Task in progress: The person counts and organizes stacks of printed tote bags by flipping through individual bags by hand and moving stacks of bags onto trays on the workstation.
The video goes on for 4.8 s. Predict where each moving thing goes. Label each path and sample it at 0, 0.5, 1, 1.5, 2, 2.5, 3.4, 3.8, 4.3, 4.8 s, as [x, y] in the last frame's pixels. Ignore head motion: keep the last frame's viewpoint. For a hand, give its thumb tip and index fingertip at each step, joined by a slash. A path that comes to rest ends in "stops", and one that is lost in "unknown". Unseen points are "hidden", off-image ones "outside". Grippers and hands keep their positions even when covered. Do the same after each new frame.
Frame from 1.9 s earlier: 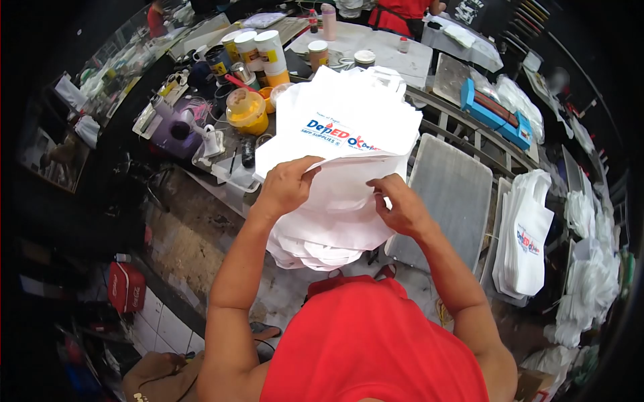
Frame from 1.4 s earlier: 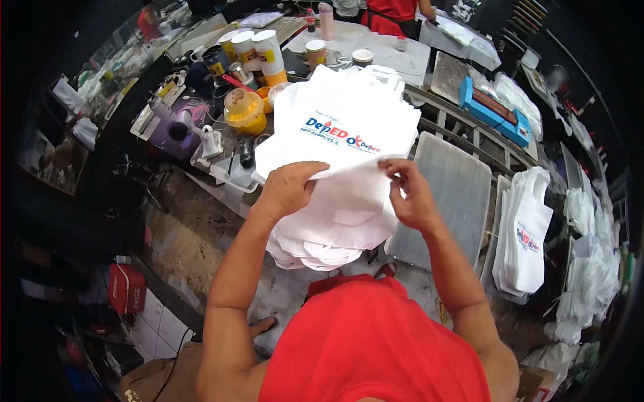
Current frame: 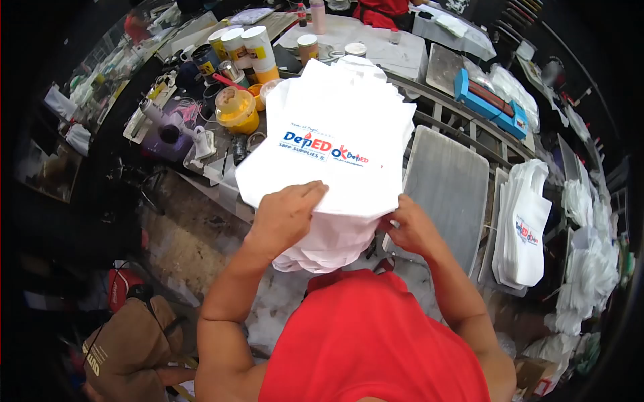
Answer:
stack of white printed tote bags: [327, 149] [314, 130] [311, 132] [331, 121] [337, 128] [338, 120] [338, 121] [340, 117] [346, 142] [504, 166]
left hand: [307, 204]/[323, 182] [303, 171]/[314, 151] [319, 179]/[324, 169] [308, 168]/[322, 149] [309, 178]/[322, 157] [292, 155]/[309, 143] [315, 158]/[313, 147] [303, 169]/[322, 146] [289, 132]/[274, 109] [474, 131]/[468, 124]
right hand: [382, 222]/[377, 214] [374, 200]/[361, 182] [361, 194]/[354, 191] [381, 176]/[386, 166] [373, 177]/[374, 172] [372, 209]/[362, 198] [376, 164]/[377, 162] [432, 145]/[385, 155] [394, 126]/[394, 111] [548, 192]/[542, 173]

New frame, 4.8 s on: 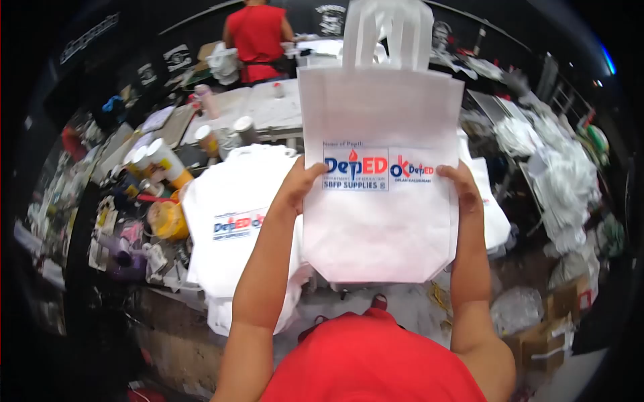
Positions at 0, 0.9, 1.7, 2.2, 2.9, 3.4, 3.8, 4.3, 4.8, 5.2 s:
stack of white printed tote bags: [380, 173] [381, 233] [397, 183] [390, 209] [384, 221] [387, 220] [388, 220] [390, 219] stops
left hand: [329, 163]/[329, 156] [356, 241]/[348, 242] [352, 190]/[349, 183] [350, 186]/[342, 183] [372, 228]/[364, 216] [408, 265]/[407, 258] [396, 254]/[394, 242] [408, 261]/[405, 252] [408, 263]/[404, 256] [408, 253]/[404, 241]
right hand: [441, 166]/[431, 150] [409, 227]/[411, 227] [430, 194]/[429, 187] [419, 180]/[419, 175] [419, 224]/[422, 221] [430, 255]/[428, 255] [423, 259]/[424, 259] [417, 255]/[416, 258] [421, 253]/[418, 256] [421, 254]/[417, 253]

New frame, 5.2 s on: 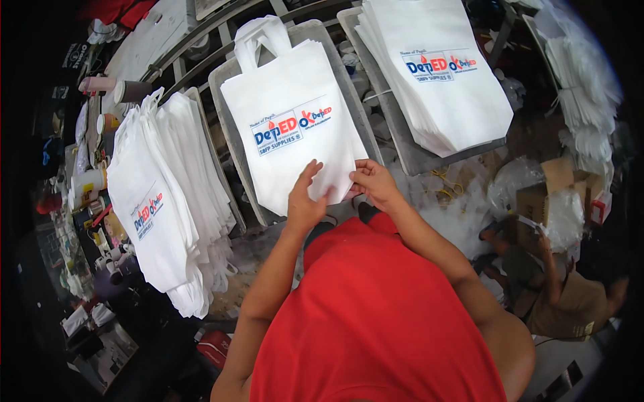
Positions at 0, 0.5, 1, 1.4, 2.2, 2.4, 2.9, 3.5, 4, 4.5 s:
left hand: [323, 180]/[315, 162] [304, 178]/[302, 173] [322, 183]/[315, 169] [315, 180]/[308, 167] [318, 183]/[312, 169] [319, 183]/[314, 170] [323, 183]/[319, 172] [327, 187]/[321, 172] [319, 182]/[312, 168] [332, 188]/[326, 175]
right hand: [351, 169]/[348, 165] [359, 165]/[367, 159] [339, 176]/[339, 163] [362, 164]/[368, 159] [357, 170]/[362, 167] [353, 171]/[358, 167] [345, 172]/[349, 166] [334, 170]/[335, 171] [352, 171]/[364, 164] [333, 174]/[336, 173]

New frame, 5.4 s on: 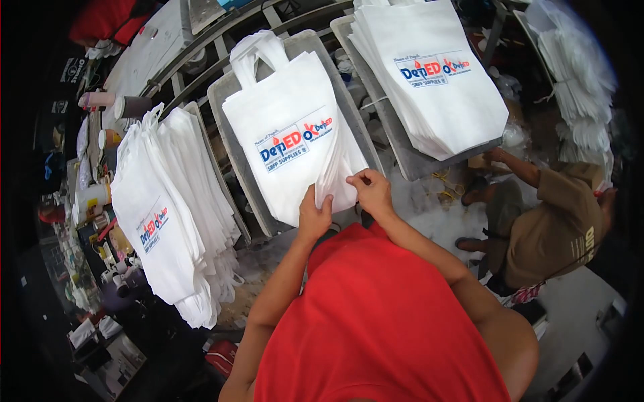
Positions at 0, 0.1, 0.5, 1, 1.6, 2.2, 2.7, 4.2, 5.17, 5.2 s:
stack of white printed tote bags: [295, 138] [295, 138] [295, 137] [296, 138] [295, 138] [295, 138] [297, 137] [486, 30] [434, 66] [433, 65]
left hand: [329, 194]/[322, 181] [328, 193]/[321, 181] [325, 192]/[317, 180] [326, 195]/[321, 182] [332, 196]/[325, 183] [333, 198]/[325, 183] [320, 201]/[303, 181] [410, 100]/[378, 33] [416, 99]/[388, 94] [415, 99]/[388, 96]
right hand: [349, 177]/[355, 180] [350, 177]/[355, 180] [345, 176]/[352, 174] [358, 173]/[368, 166] [342, 181]/[349, 181] [357, 176]/[365, 171] [370, 155]/[369, 161] [531, 105]/[533, 83] [483, 81]/[482, 68] [482, 82]/[481, 68]

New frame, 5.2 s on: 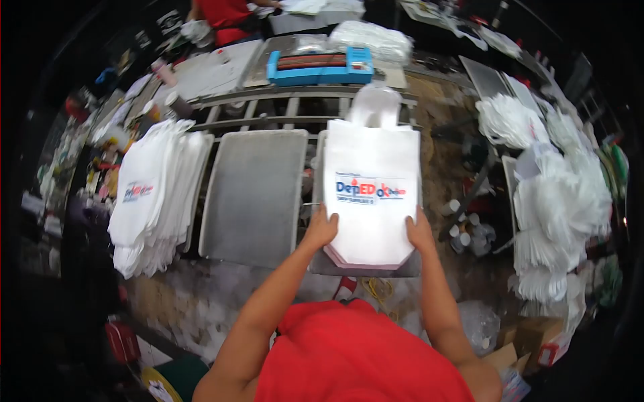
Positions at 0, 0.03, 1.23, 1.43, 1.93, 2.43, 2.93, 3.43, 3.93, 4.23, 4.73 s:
stack of white printed tote bags: [371, 191] [371, 191] [350, 190] stops
left hand: [334, 210]/[320, 200] [334, 210]/[320, 201] [124, 247]/[115, 232] [117, 223]/[120, 218] [109, 217]/[111, 213] [121, 234]/[125, 224] [125, 240]/[129, 226] [121, 229]/[124, 227] [106, 213]/[107, 209] [116, 221]/[116, 215] [110, 221]/[112, 215]
right hand: [411, 214]/[418, 203] [410, 215]/[419, 204] [138, 228]/[135, 220] [148, 197]/[148, 190] [141, 226]/[136, 217] [133, 227]/[135, 224] [131, 234]/[130, 223] [130, 231]/[129, 219] [135, 228]/[132, 220] [123, 216]/[123, 210] [125, 222]/[127, 219]

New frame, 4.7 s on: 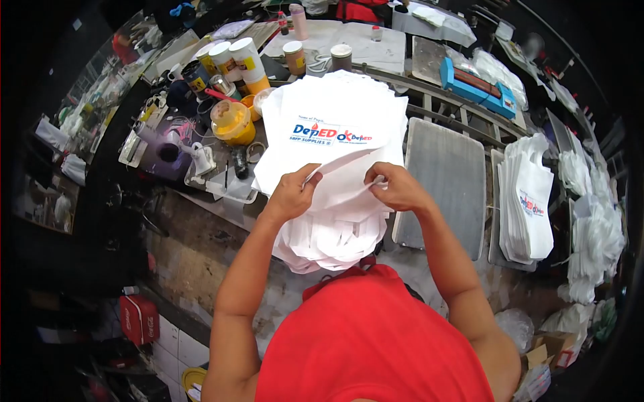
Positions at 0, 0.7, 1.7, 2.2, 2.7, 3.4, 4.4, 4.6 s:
stack of white printed tote bags: [331, 134] [331, 130] [328, 127] [333, 134] [335, 136] [333, 131] [338, 155] [335, 158]
left hand: [318, 174]/[320, 165] [308, 154]/[307, 146] [297, 156]/[301, 143] [328, 180]/[324, 163] [333, 194]/[334, 171] [331, 188]/[334, 161] [328, 219]/[346, 204] [329, 219]/[331, 189]
right hand: [370, 185]/[369, 180] [381, 187]/[374, 181] [372, 198]/[365, 185] [375, 172]/[380, 162] [377, 173]/[373, 169] [374, 152]/[375, 150] [402, 132]/[376, 143] [376, 147]/[379, 136]

